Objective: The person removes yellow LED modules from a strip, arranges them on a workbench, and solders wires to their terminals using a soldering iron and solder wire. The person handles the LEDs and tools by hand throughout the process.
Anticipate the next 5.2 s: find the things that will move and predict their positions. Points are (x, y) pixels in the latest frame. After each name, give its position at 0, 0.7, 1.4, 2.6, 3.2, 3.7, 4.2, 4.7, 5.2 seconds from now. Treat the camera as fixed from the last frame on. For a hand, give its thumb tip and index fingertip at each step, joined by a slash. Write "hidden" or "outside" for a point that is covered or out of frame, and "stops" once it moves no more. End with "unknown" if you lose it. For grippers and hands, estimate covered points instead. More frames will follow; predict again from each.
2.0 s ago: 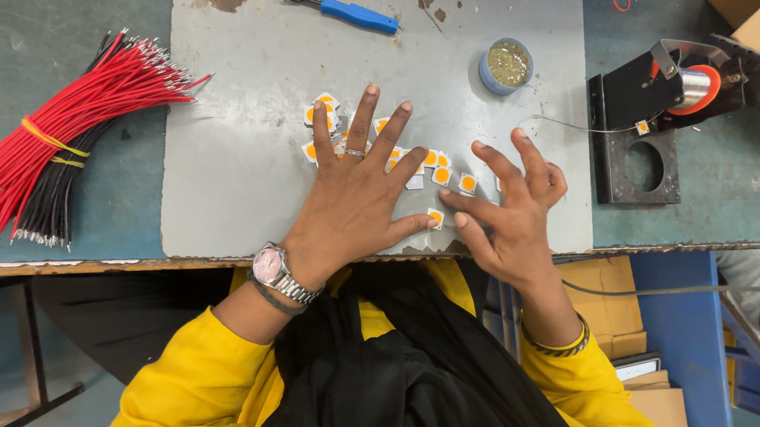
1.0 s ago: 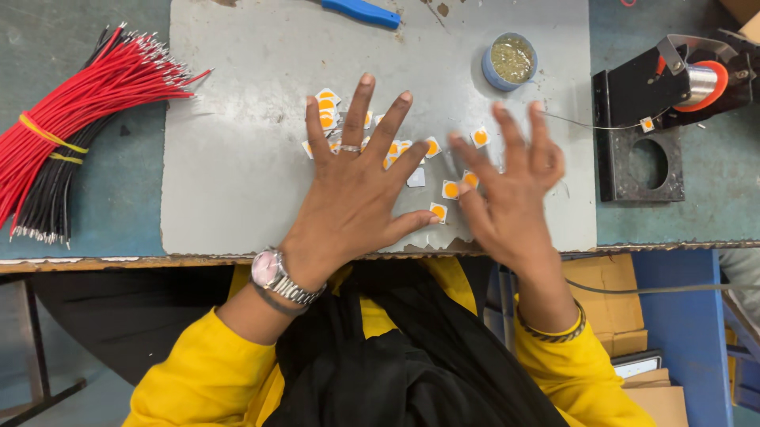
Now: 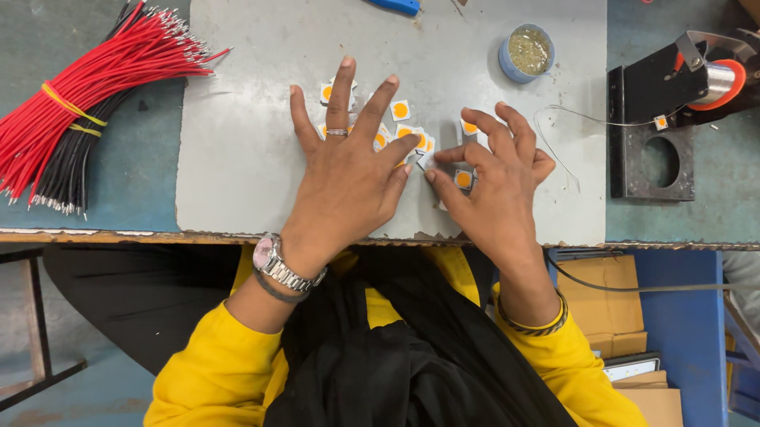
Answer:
white square LED module with yellow centre: (424, 163) (416, 197) stops
white square LED module with yellow centre: hidden hidden hidden hidden hidden (360, 185) (378, 208) (395, 206) (395, 206)
left hand: (403, 170)/(413, 147) (404, 177)/(409, 141) (373, 162)/(375, 142) (376, 173)/(382, 138) (430, 205)/(429, 145) (383, 217)/(360, 152) (380, 227)/(373, 197) (386, 228)/(384, 188) (380, 220)/(364, 158)
right hand: (432, 179)/(441, 161) (464, 177)/(440, 144) (454, 187)/(429, 168) (432, 197)/(403, 155) (464, 199)/(434, 168) (430, 197)/(402, 153) (430, 187)/(402, 149) (422, 190)/(394, 152) (431, 185)/(412, 134)

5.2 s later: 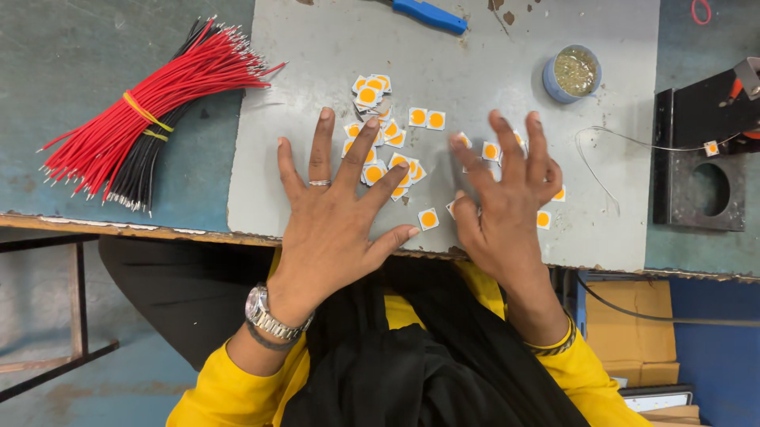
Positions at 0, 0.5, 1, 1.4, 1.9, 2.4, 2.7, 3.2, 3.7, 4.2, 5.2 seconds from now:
white square LED module with yellow centre: hidden hidden hidden hidden hidden hidden hidden (345, 181) (326, 189) (315, 188) (315, 188)
left hand: (414, 233)/(401, 171) (422, 234)/(415, 165) (432, 260)/(427, 185) (413, 251)/(398, 192) (427, 251)/(401, 172) (426, 247)/(397, 161) (419, 247)/(380, 152) (385, 241)/(350, 176) (372, 247)/(337, 185) (392, 251)/(367, 188) (396, 276)/(378, 194)
right hand: (465, 200)/(449, 149) (469, 205)/(444, 175) (487, 210)/(469, 160) (440, 205)/(409, 163) (455, 228)/(423, 201) (444, 234)/(412, 204) (462, 223)/(436, 183) (420, 216)/(388, 172) (421, 226)/(381, 194) (430, 230)/(393, 203) (483, 244)/(467, 192)

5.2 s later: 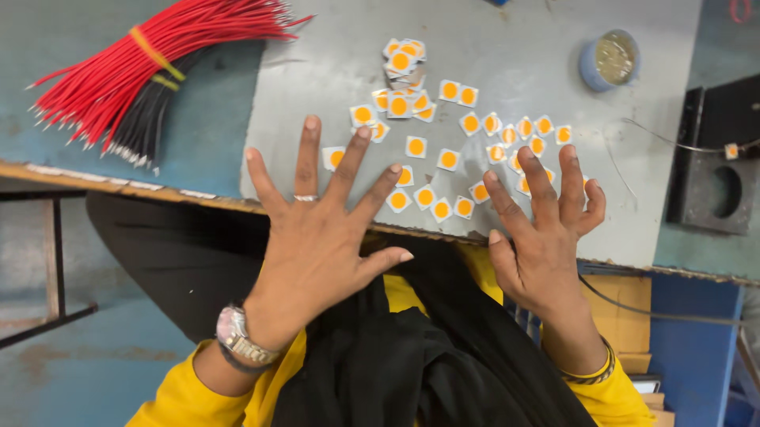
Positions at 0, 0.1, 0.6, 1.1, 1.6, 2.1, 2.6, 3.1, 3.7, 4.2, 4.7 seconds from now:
white square LED module with yellow centre: (464, 208) (464, 208) (464, 208) (464, 208) (464, 208) (476, 217) (486, 215) hidden hidden hidden hidden
white square LED module with yellow centre: (441, 210) (441, 210) (441, 210) (441, 210) (441, 210) (463, 223) (476, 216) hidden hidden hidden hidden
white square LED module with yellow centre: hidden hidden hidden hidden hidden hidden hidden hidden (399, 169) (416, 206) (416, 206)
left hand: (407, 257)/(395, 171) (423, 260)/(412, 168) (439, 252)/(418, 172) (443, 261)/(432, 182) (413, 274)/(396, 206) (445, 299)/(436, 220) (464, 283)/(457, 203) (385, 211)/(359, 151) (406, 221)/(392, 149) (414, 244)/(398, 180) (411, 248)/(406, 174)
right hand: (495, 231)/(485, 176) (503, 231)/(497, 177) (508, 234)/(499, 184) (481, 211)/(466, 162) (569, 231)/(571, 182) (519, 253)/(512, 213) (532, 244)/(521, 208) (478, 212)/(463, 172) (433, 224)/(425, 166) (437, 225)/(438, 168) (433, 216)/(433, 139)

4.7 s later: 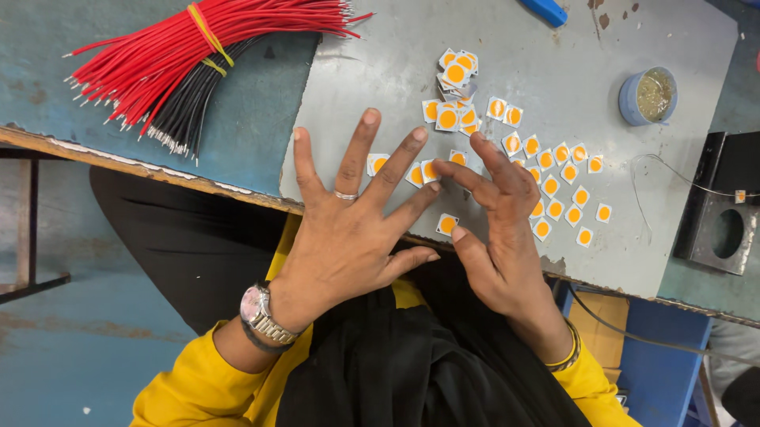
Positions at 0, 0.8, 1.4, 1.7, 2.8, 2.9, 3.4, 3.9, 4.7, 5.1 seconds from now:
white square LED module with yellow centre: (379, 165) (379, 165) (379, 165) (379, 165) (379, 165) (379, 165) (389, 175) (392, 186) (380, 193) (380, 193)
left hand: (429, 261)/(436, 188) (437, 254)/(434, 185) (430, 246)/(412, 178) (429, 240)/(410, 173) (400, 218)/(376, 156) (401, 222)/(377, 165) (396, 234)/(380, 184) (417, 253)/(401, 185) (411, 185)/(416, 101) (432, 196)/(430, 108)
right hand: (457, 232)/(473, 160) (458, 214)/(474, 130) (461, 234)/(478, 175) (465, 234)/(473, 173) (427, 227)/(428, 168) (426, 227)/(429, 167) (428, 223)/(435, 154) (466, 196)/(484, 111) (482, 219)/(478, 151) (457, 200)/(452, 122)

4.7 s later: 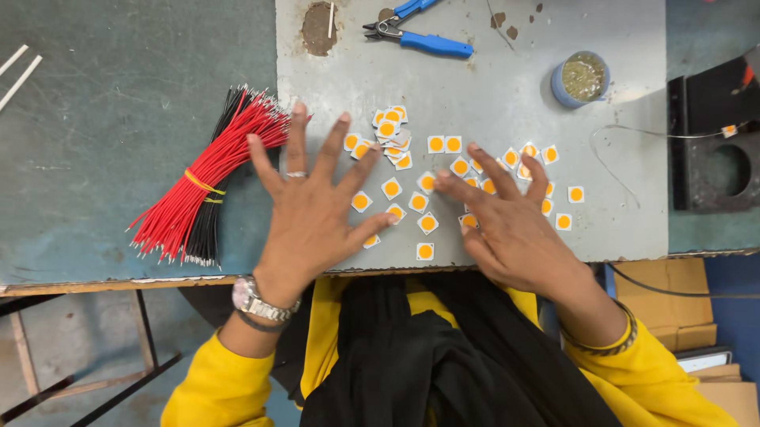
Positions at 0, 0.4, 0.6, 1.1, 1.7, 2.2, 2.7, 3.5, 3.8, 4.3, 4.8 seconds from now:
left hand: (397, 220)/(379, 152) (417, 223)/(392, 152) (418, 222)/(392, 151) (417, 218)/(385, 149) (414, 234)/(391, 187) (417, 235)/(394, 188) (424, 231)/(399, 182) (421, 225)/(395, 181) (420, 221)/(394, 177) (420, 223)/(398, 171) (433, 254)/(424, 191)
right hand: (470, 228)/(443, 174) (441, 219)/(411, 160) (456, 224)/(425, 171) (434, 207)/(412, 141) (437, 196)/(412, 125) (409, 146)/(411, 73) (439, 168)/(420, 107) (462, 187)/(427, 138) (468, 189)/(437, 138) (467, 191)/(437, 138) (486, 189)/(455, 139)

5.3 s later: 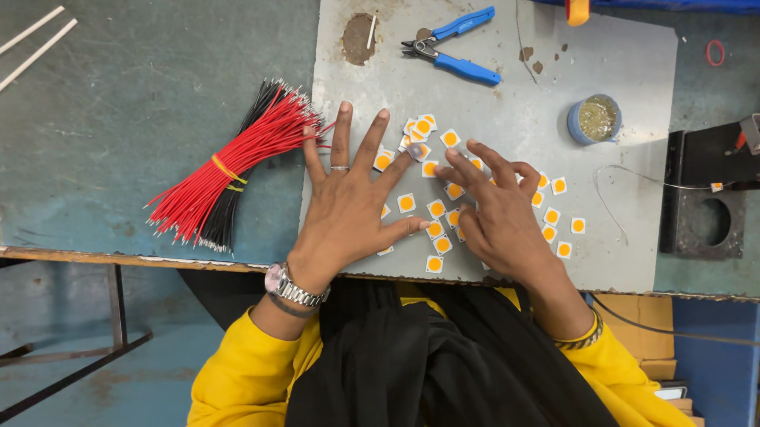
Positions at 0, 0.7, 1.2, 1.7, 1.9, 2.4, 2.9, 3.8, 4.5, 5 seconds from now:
left hand: (425, 226)/(417, 151) (449, 225)/(437, 157) (439, 238)/(424, 169) (437, 220)/(407, 151) (438, 211)/(408, 149) (415, 159)/(399, 165) (419, 178)/(411, 136) (440, 191)/(435, 130) (455, 198)/(439, 152) (431, 196)/(405, 136)
right hand: (469, 212)/(451, 152) (485, 210)/(473, 151) (481, 195)/(477, 132) (462, 209)/(445, 146) (470, 205)/(458, 143) (464, 196)/(453, 123) (469, 182)/(459, 101) (474, 158)/(473, 81) (520, 143)/(517, 81) (472, 171)/(456, 98)

